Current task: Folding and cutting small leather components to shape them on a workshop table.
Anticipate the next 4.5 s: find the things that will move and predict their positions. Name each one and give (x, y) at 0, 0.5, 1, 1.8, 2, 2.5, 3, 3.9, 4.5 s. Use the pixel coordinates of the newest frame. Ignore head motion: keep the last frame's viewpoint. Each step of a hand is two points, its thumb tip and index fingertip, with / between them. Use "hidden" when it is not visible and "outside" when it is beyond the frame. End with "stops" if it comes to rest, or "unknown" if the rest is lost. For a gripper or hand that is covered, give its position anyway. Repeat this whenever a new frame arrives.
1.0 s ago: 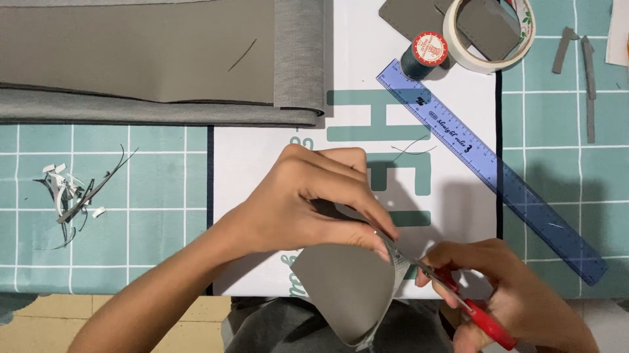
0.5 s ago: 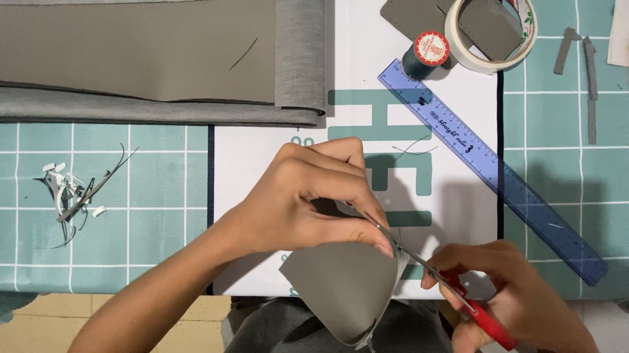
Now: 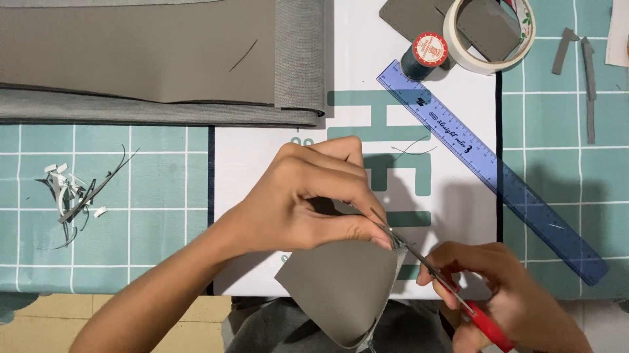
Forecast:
red-handled scissors: (431, 270) (432, 264) (435, 267) (418, 276) (417, 280) (484, 199) (553, 125) (485, 124) (517, 148)
gray stitched leather pouch: (339, 275) (337, 276) (339, 271) (333, 281) (328, 284) (354, 263) (352, 256) (349, 228) (365, 220)
left hand: (389, 246)/(386, 237) (384, 243)/(382, 230) (390, 247)/(405, 210) (383, 260)/(380, 237) (379, 263)/(377, 244) (396, 251)/(417, 203) (398, 237)/(427, 196) (370, 182)/(374, 167) (404, 184)/(362, 149)
right hand: (453, 308)/(426, 285) (426, 336)/(439, 274) (424, 329)/(441, 269) (421, 278)/(410, 313) (414, 309)/(415, 324) (466, 256)/(427, 229) (427, 192)/(455, 167) (444, 180)/(463, 152) (469, 187)/(499, 153)

